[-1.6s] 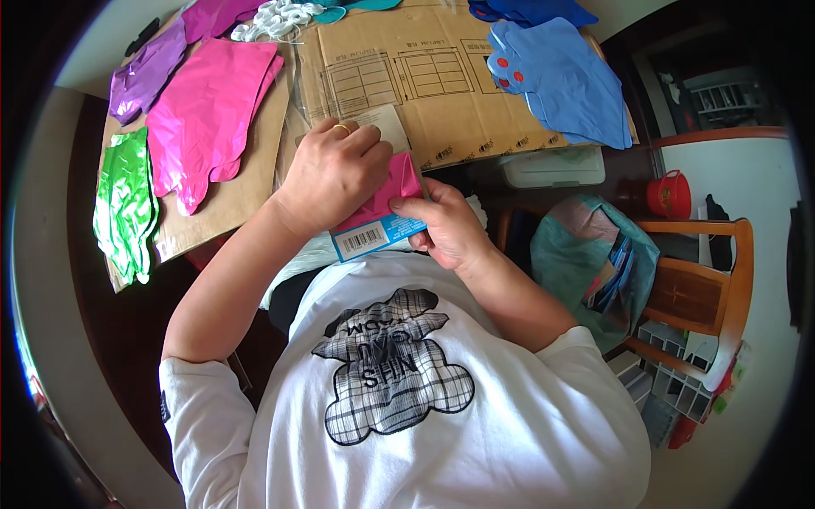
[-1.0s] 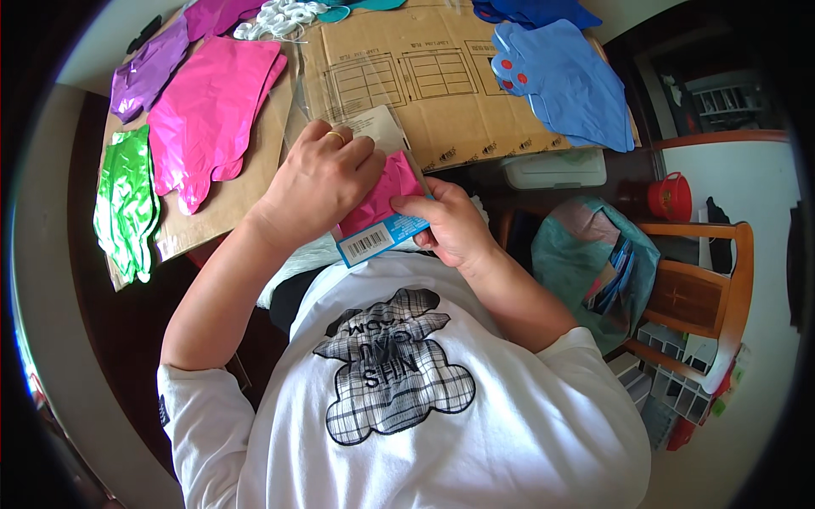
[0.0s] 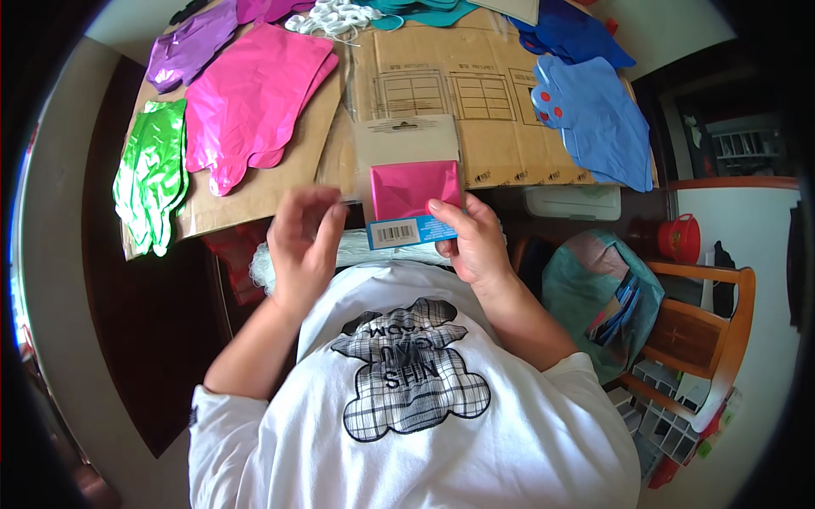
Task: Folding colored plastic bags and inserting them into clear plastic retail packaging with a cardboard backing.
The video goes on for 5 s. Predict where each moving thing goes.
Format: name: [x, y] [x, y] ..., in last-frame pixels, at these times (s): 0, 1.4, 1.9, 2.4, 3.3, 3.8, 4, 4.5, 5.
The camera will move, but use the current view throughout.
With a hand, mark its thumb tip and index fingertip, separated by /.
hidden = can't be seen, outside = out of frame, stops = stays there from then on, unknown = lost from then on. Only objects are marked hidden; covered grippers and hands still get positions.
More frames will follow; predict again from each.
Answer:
clear retail package with cardboard backing and folded pink plastic: [410, 181] [404, 185] [399, 167] [398, 168] [381, 163] [375, 152] stops
left hand: [343, 212]/[335, 195] [383, 200]/[403, 198] [362, 203]/[404, 198] [399, 196]/[418, 191] [392, 215]/[403, 202] [388, 209]/[402, 202] [382, 207]/[394, 199] [388, 209]/[398, 194] [359, 201]/[374, 199]
right hand: [436, 200]/[434, 204] [434, 247]/[423, 224] [441, 217]/[428, 200] [439, 212]/[427, 193] [416, 218]/[394, 196] [405, 206]/[383, 179] [404, 207]/[384, 178] [409, 210]/[393, 185] [416, 214]/[392, 191]

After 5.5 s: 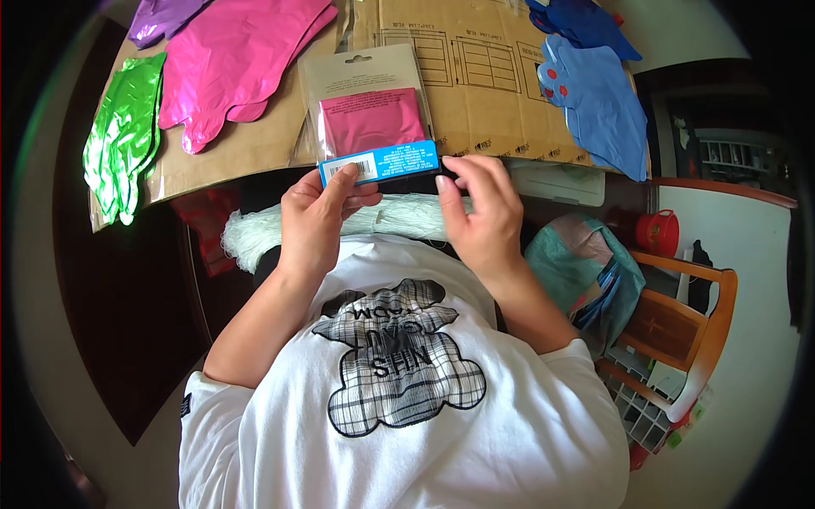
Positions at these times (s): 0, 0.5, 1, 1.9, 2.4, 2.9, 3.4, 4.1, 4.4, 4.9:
clear retail package with cardboard backing and folded pink plastic: [369, 117] [377, 129] [379, 125] [402, 122] [401, 139] [403, 132] [403, 146] [411, 147] [407, 142] [411, 114]
left hand: [350, 166]/[359, 168] [350, 181]/[362, 182] [376, 174]/[374, 145] [358, 192]/[332, 158] [379, 209]/[376, 184] [378, 194]/[378, 184] [314, 98]/[298, 86] [355, 72]/[367, 85] [348, 74]/[373, 88] [384, 140]/[349, 91]
right hand: [443, 186]/[453, 160] [425, 177]/[408, 174] [430, 168]/[417, 171] [440, 174]/[431, 165] [437, 200]/[426, 193] [439, 188]/[428, 186] [454, 202]/[442, 193] [461, 202]/[449, 192] [461, 194]/[447, 188] [451, 171]/[441, 160]

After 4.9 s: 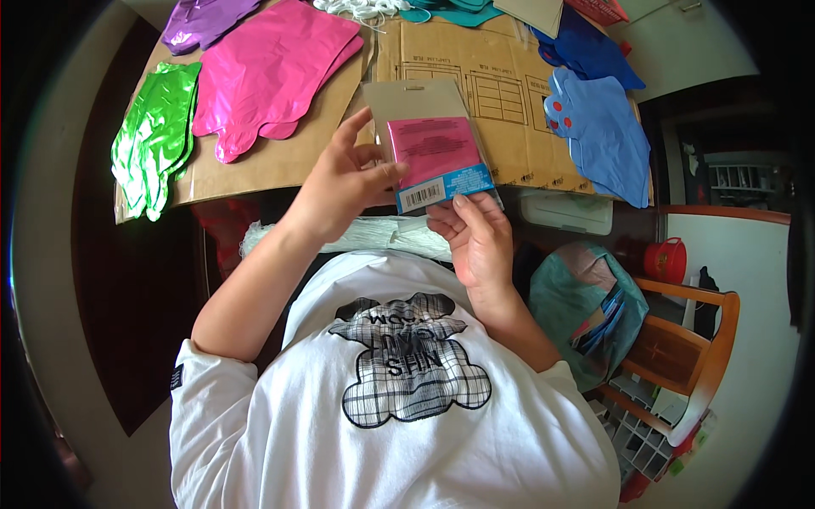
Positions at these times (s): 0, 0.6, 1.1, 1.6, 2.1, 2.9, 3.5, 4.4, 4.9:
clear retail package with cardboard backing and folded pink plastic: [428, 144] [424, 149] [422, 149] [428, 154] [433, 167] [427, 177] [416, 182] [412, 188] [432, 180]
left hand: [403, 167]/[373, 119] [400, 209]/[404, 188] [394, 196]/[403, 190] [405, 209]/[402, 190] [401, 217]/[399, 199] [392, 229]/[409, 238] [384, 225]/[382, 239] [382, 237]/[372, 256] [397, 230]/[397, 245]
right hand: [462, 198]/[454, 187] [444, 195]/[437, 187] [453, 198]/[443, 197] [445, 198]/[435, 195] [473, 172]/[476, 157] [449, 132]/[445, 108] [467, 131]/[432, 118] [468, 128]/[458, 101] [439, 234]/[431, 232]

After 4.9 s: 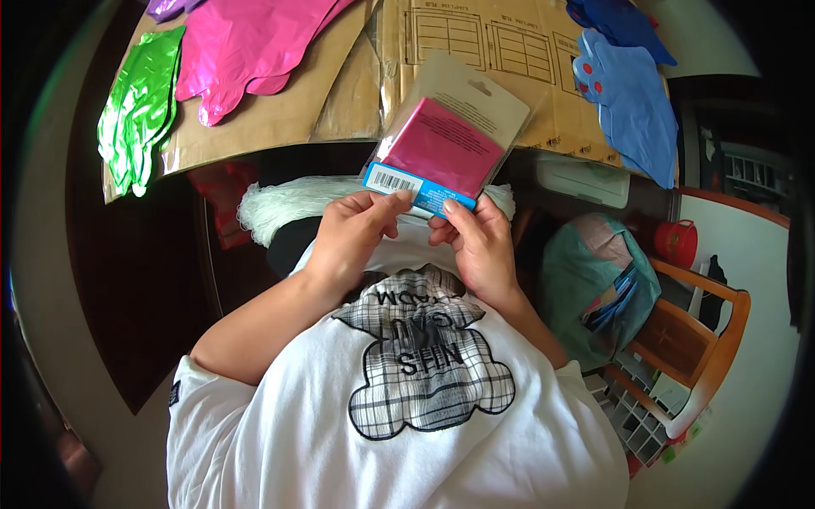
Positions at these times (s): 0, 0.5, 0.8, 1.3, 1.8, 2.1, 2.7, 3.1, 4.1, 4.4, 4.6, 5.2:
clear retail package with cardboard backing and folded pink plastic: [446, 137] [443, 135] [440, 127] [433, 128] [433, 120] [438, 118] [441, 117] [437, 125] [437, 126] [442, 133] [443, 135] [445, 122]
left hand: [404, 193]/[404, 210] [400, 178]/[398, 166] [398, 167]/[396, 162] [397, 177]/[354, 141] [446, 177]/[476, 150] [456, 160]/[477, 149] [459, 169]/[484, 155] [415, 194]/[402, 157] [410, 181]/[423, 176] [414, 183]/[420, 171] [412, 181]/[415, 172] [416, 168]/[396, 152]
right hand: [452, 199]/[443, 195] [470, 195]/[462, 188] [473, 187]/[464, 182] [464, 185]/[459, 183] [464, 178]/[462, 173] [466, 175]/[467, 172] [475, 171]/[468, 173] [487, 175]/[474, 176] [465, 176]/[465, 168] [461, 180]/[464, 172] [465, 178]/[468, 170] [463, 170]/[464, 166]

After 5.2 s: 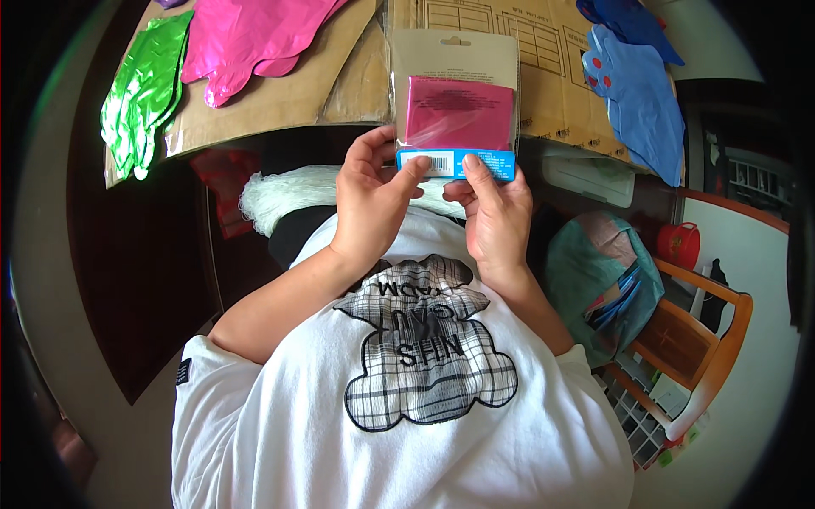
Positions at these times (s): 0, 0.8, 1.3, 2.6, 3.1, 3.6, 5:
clear retail package with cardboard backing and folded pink plastic: [456, 108] [448, 108] [450, 99] [433, 105] [468, 70] [458, 50] [438, 54]
left hand: [425, 154]/[405, 138] [392, 141]/[399, 132] [399, 151]/[400, 134] [382, 17]/[375, 17] outside [445, 77]/[444, 42] [432, 151]/[416, 74]
right hand: [473, 157]/[474, 154] [463, 166]/[465, 157] [468, 160]/[467, 156] [495, 153]/[482, 150] [519, 141]/[513, 138] [512, 124]/[497, 118] [528, 137]/[501, 114]

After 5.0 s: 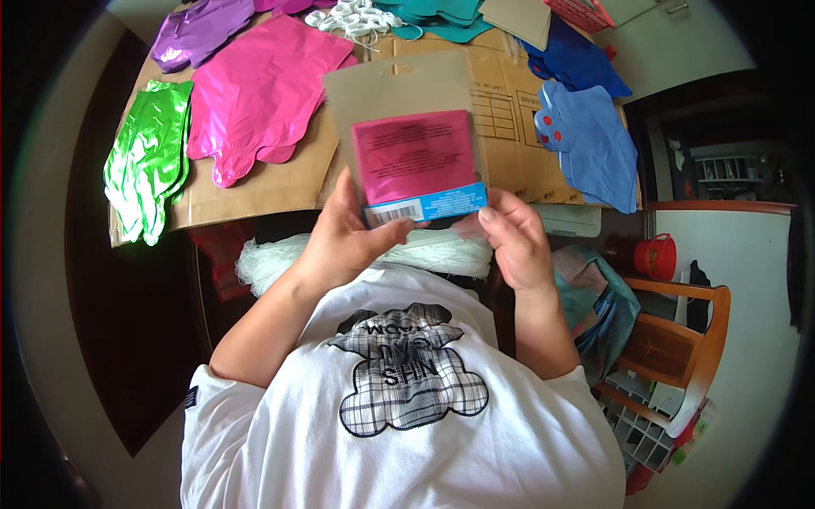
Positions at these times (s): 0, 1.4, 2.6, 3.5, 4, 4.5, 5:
clear retail package with cardboard backing and folded pink plastic: [410, 144] [452, 233] [424, 159] [426, 91] [421, 103] [432, 114] [429, 113]
left hand: [411, 228]/[393, 162] [420, 238]/[385, 147] [415, 229]/[394, 161] [422, 178]/[346, 93] [414, 184]/[333, 97] [415, 196]/[343, 103] [412, 191]/[351, 94]
right hand: [486, 207]/[464, 188] [495, 228]/[493, 213] [471, 214]/[465, 183] [489, 167]/[515, 109] [516, 153]/[528, 110] [499, 136]/[501, 137] [504, 135]/[499, 147]

